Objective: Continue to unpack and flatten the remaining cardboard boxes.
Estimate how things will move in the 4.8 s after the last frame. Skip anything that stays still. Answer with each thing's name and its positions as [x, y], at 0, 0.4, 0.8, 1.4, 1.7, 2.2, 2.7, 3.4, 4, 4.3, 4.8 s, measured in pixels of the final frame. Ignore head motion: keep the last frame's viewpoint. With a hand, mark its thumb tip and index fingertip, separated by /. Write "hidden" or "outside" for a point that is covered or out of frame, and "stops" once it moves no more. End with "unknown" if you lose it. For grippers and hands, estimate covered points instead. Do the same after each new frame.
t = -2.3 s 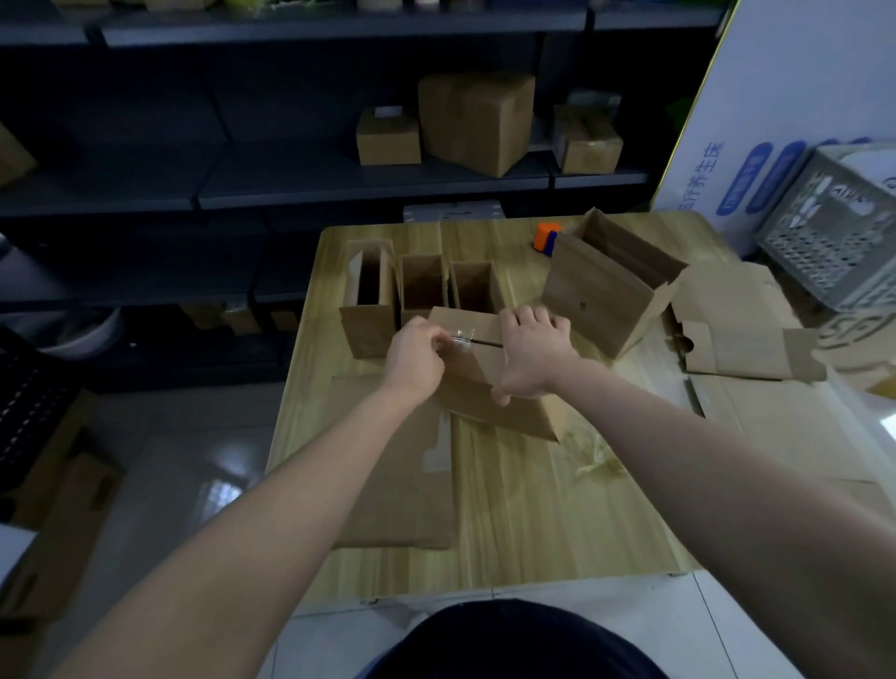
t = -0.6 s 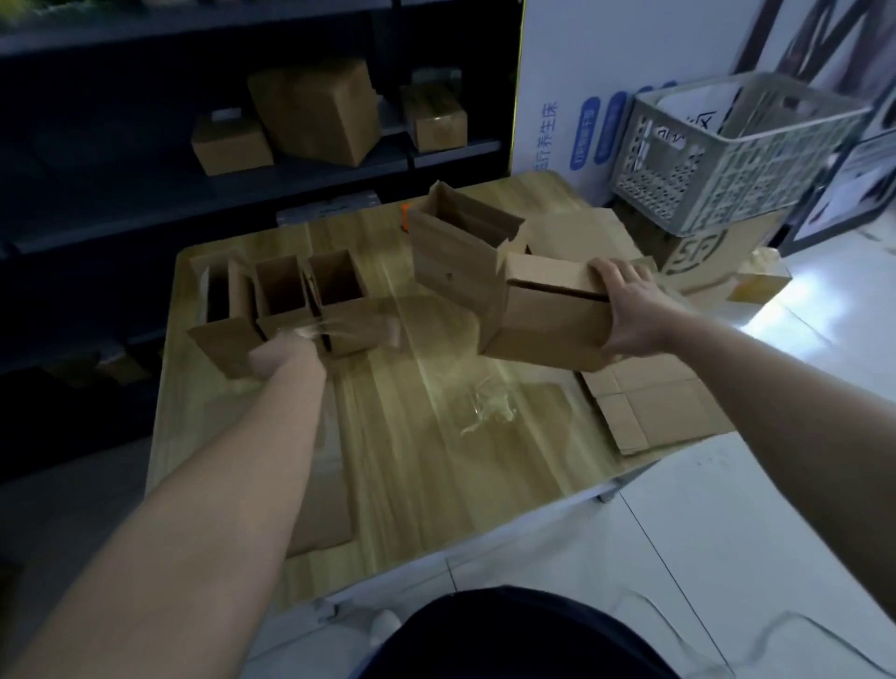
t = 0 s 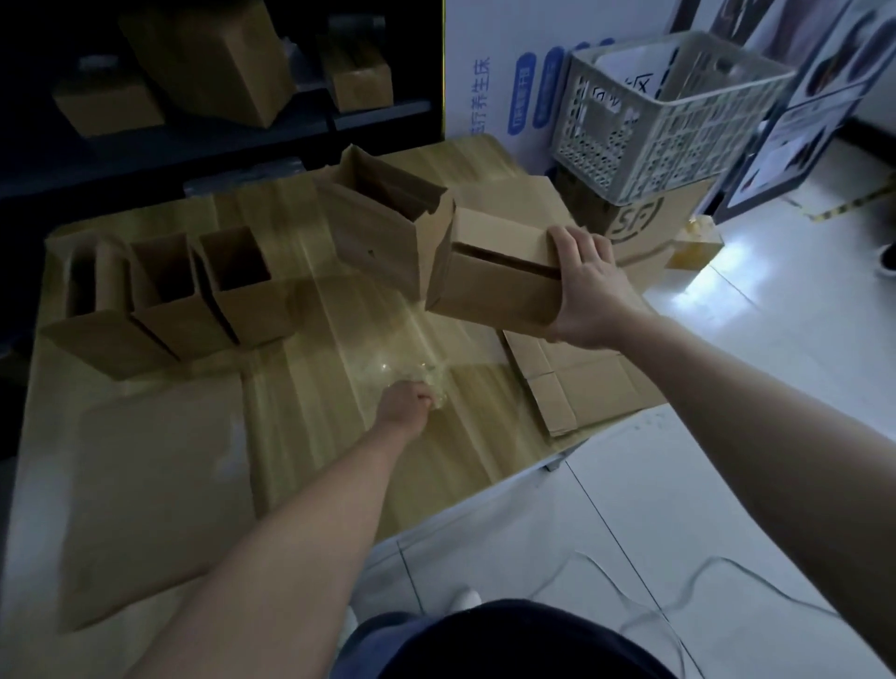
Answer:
medium brown cardboard box: [507, 274] [454, 281] [354, 291] [164, 439] [162, 418] [168, 422] [144, 398] [149, 405] [210, 439] [222, 483] [147, 480]
strip of clear packing tape: [406, 372] [401, 378] [377, 383] hidden hidden hidden hidden hidden hidden hidden hidden
left hand: [422, 400]/[433, 405] [423, 410]/[431, 405] [300, 357]/[306, 356] [153, 377]/[124, 372] [150, 383]/[43, 364] [146, 385]/[72, 391] [122, 387]/[84, 378] [51, 354]/[69, 338] [133, 399]/[148, 418] [183, 457]/[173, 457] [113, 465]/[100, 475]
right hand: [530, 331]/[543, 226] [486, 334]/[491, 229] [414, 334]/[394, 229] [263, 422]/[182, 342] [181, 360]/[236, 303] [219, 370]/[263, 325] [208, 349]/[221, 319] [163, 336]/[187, 351] [262, 373]/[280, 361] [289, 420]/[303, 418] [228, 439]/[230, 434]

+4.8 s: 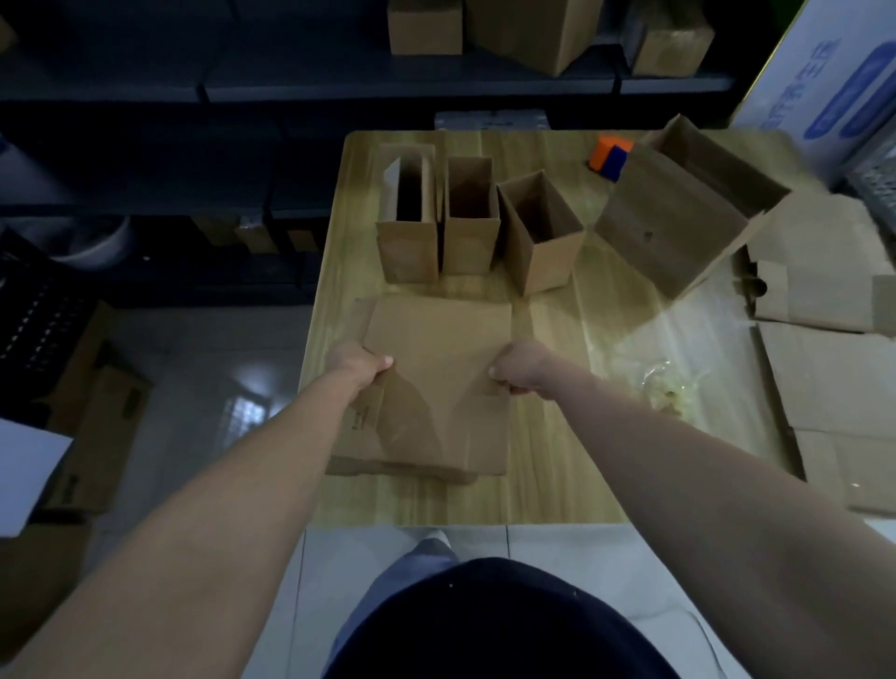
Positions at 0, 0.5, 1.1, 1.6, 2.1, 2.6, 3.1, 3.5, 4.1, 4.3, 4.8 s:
medium brown cardboard box: [434, 385] [402, 376] [419, 386] stops
small brown cardboard box: [540, 232] [540, 232] [538, 231] [558, 242] [594, 270] [585, 315] [582, 320] [543, 284] [607, 314] [592, 317] [569, 320]
left hand: [394, 358]/[375, 361] [375, 371]/[343, 352] [460, 292]/[458, 272] [431, 374]/[445, 336] [554, 248]/[547, 223] [533, 295]/[518, 281] [584, 339]/[538, 261] [499, 268]/[511, 292] [569, 295]/[565, 276] [547, 304]/[546, 285] [521, 307]/[516, 298]
right hand: [496, 374]/[492, 369] [470, 367]/[477, 362] [550, 265]/[540, 258] [556, 222]/[557, 216] [624, 196]/[623, 209] [598, 245]/[604, 260] [582, 237]/[582, 252] [617, 263]/[621, 233] [620, 253]/[630, 269] [605, 260]/[622, 277] [582, 271]/[604, 286]

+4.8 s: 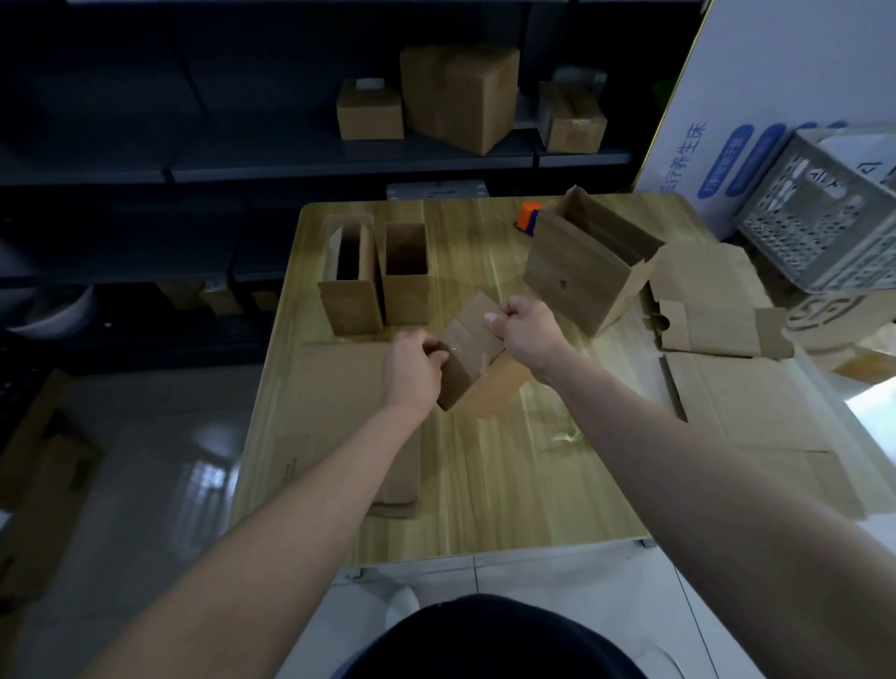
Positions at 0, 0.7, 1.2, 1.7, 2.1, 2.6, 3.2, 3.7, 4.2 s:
small brown cardboard box: [480, 357] [467, 380] [471, 387] [470, 387] [479, 383] [481, 349] [469, 322] [520, 333] [537, 334]
strip of clear packing tape: hidden hidden hidden hidden [461, 362] [430, 362] [464, 332] [426, 333] [483, 344]
left hand: [439, 348]/[436, 341] [435, 367]/[439, 358] [443, 374]/[450, 376] [444, 375]/[447, 375] [440, 359]/[444, 367] [439, 342]/[422, 357] [458, 336]/[456, 331] [377, 334]/[371, 323] [479, 345]/[474, 325]
right hand: [487, 314]/[501, 326] [478, 344]/[483, 355] [483, 351]/[491, 361] [482, 350]/[491, 359] [499, 340]/[505, 342] [527, 313]/[528, 314] [490, 358]/[483, 279] [543, 368]/[548, 299] [565, 377]/[568, 304]

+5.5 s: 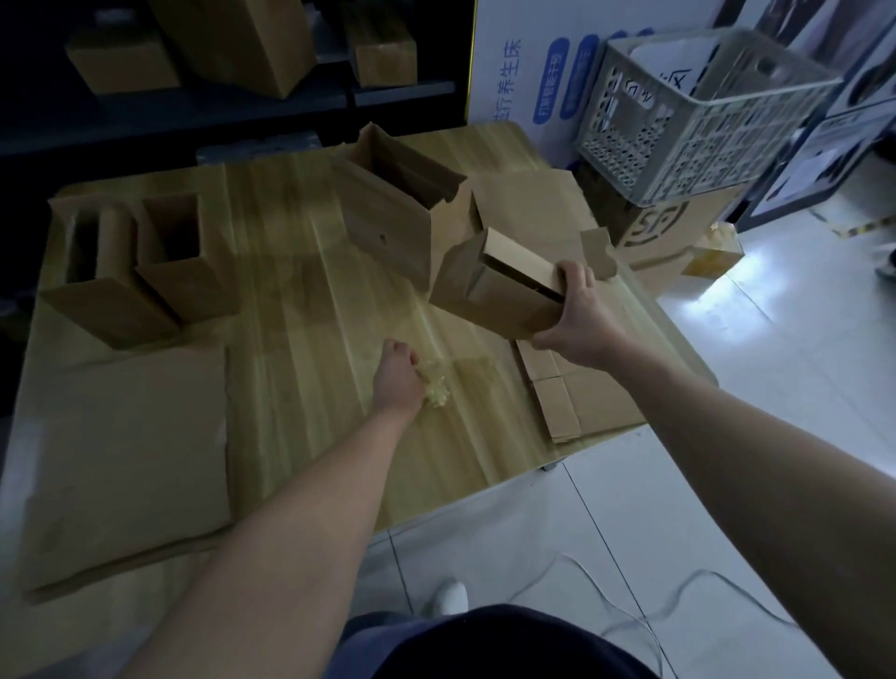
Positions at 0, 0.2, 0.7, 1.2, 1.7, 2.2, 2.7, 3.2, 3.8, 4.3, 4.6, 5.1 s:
small brown cardboard box: [501, 287] [505, 293] [455, 297] [439, 309] [426, 298] [297, 306] [270, 315] [268, 356] [264, 323] [250, 336] [284, 341] [263, 408]
crumpled wad of clear tape: [435, 388] [435, 388] [435, 388] [435, 388] [435, 388] [435, 388] [435, 388] [435, 388] [435, 388] [435, 388] [435, 388] [418, 358]
strip of clear packing tape: [417, 364] [398, 363] [405, 372] [404, 400] [380, 397] hidden hidden hidden hidden hidden hidden hidden
left hand: [403, 371]/[413, 362] [417, 379]/[429, 367] [401, 376]/[389, 360] [400, 399]/[393, 384] [346, 331]/[353, 325] [279, 292]/[240, 290] [227, 294]/[233, 318] [261, 343]/[223, 341] [197, 313]/[213, 329] [218, 274]/[218, 302] [235, 336]/[236, 322] [212, 383]/[205, 383]
right hand: [529, 337]/[549, 265] [532, 342]/[553, 273] [486, 345]/[500, 272] [471, 358]/[485, 278] [455, 347]/[467, 269] [312, 307]/[340, 262] [303, 278]/[310, 278] [281, 305]/[286, 311] [277, 316]/[321, 255] [285, 323]/[255, 322] [306, 324]/[306, 305] [304, 399]/[317, 403]

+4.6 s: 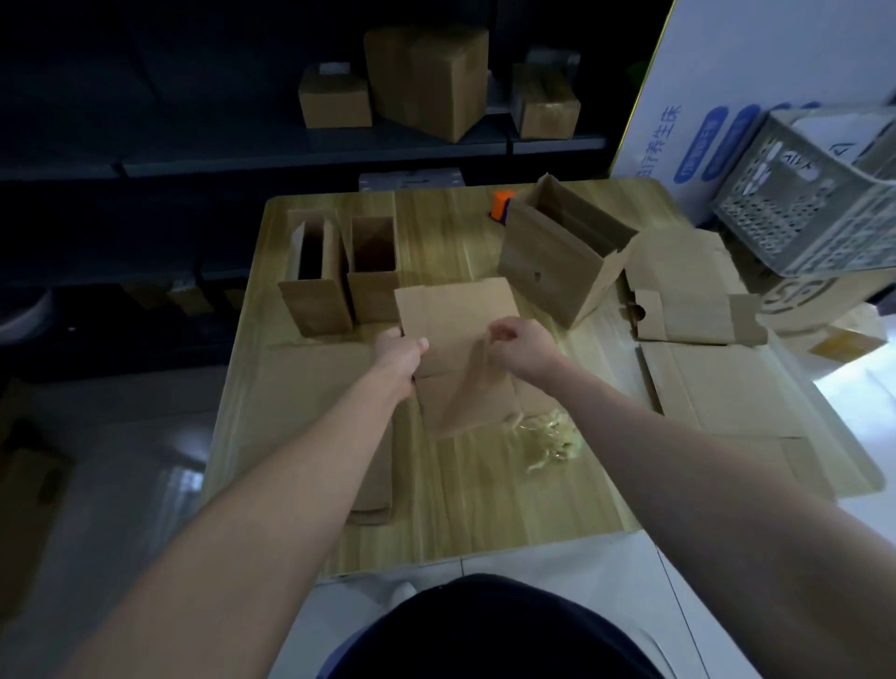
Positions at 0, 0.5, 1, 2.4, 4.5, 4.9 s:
small brown cardboard box: [465, 356] [420, 402] [447, 402] [488, 397] [471, 424] [471, 424]
large cardboard box with white label: [564, 249] [564, 249] [564, 249] [564, 249] [551, 247] [518, 284]
crumpled wad of clear tape: [552, 438] [548, 399] [545, 355] [588, 361] stops
left hand: [424, 344]/[424, 332] [387, 379]/[375, 378] [411, 391]/[402, 383] [458, 405]/[425, 362] [503, 230]/[501, 201] [473, 265]/[471, 248]
right hand: [494, 345]/[489, 328] [465, 409]/[471, 415] [564, 403]/[563, 402] [508, 397]/[512, 369] unknown

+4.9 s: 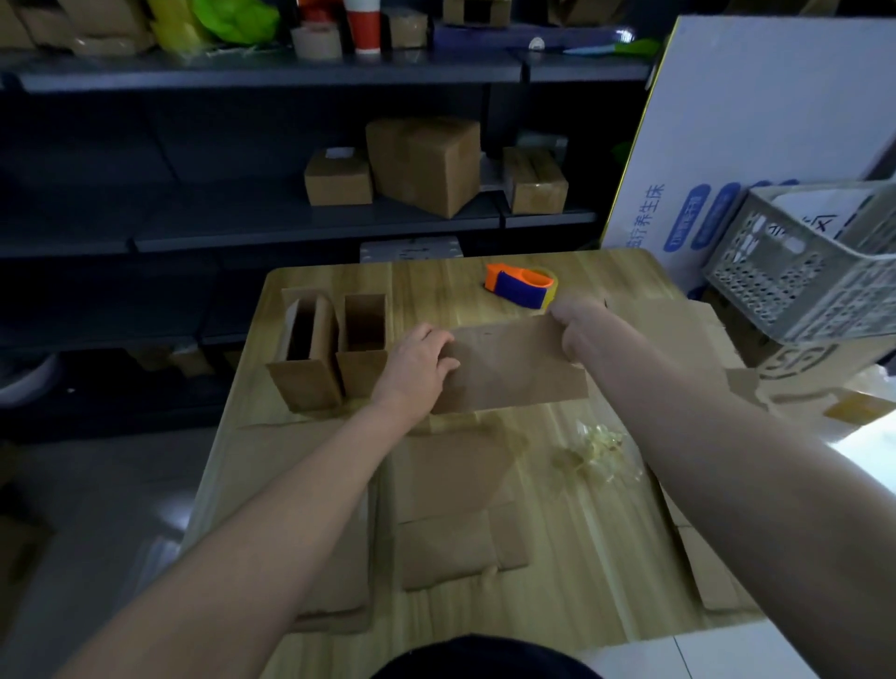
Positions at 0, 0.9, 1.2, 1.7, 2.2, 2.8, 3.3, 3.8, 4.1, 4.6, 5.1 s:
large cardboard box with white label: [507, 364] [505, 390] [502, 389] [500, 390] [501, 387] [498, 387] [500, 386] [490, 369] [480, 368] [477, 356] [475, 364]
left hand: [456, 354]/[454, 336] [445, 371]/[442, 369] [440, 367]/[437, 376] [440, 368]/[439, 374] [441, 366]/[440, 354] [441, 371]/[436, 375] [455, 382]/[457, 375] [422, 333]/[415, 331] [409, 330]/[412, 323] [394, 336]/[394, 322] [426, 353]/[419, 348]
right hand: [548, 311]/[543, 313] [514, 331]/[551, 353] [512, 328]/[548, 349] [507, 329]/[542, 348] [520, 331]/[543, 354] [514, 330]/[538, 347] [512, 328]/[537, 346] [535, 322]/[551, 348] [472, 315]/[525, 281] [494, 399]/[497, 303] [493, 412]/[506, 320]

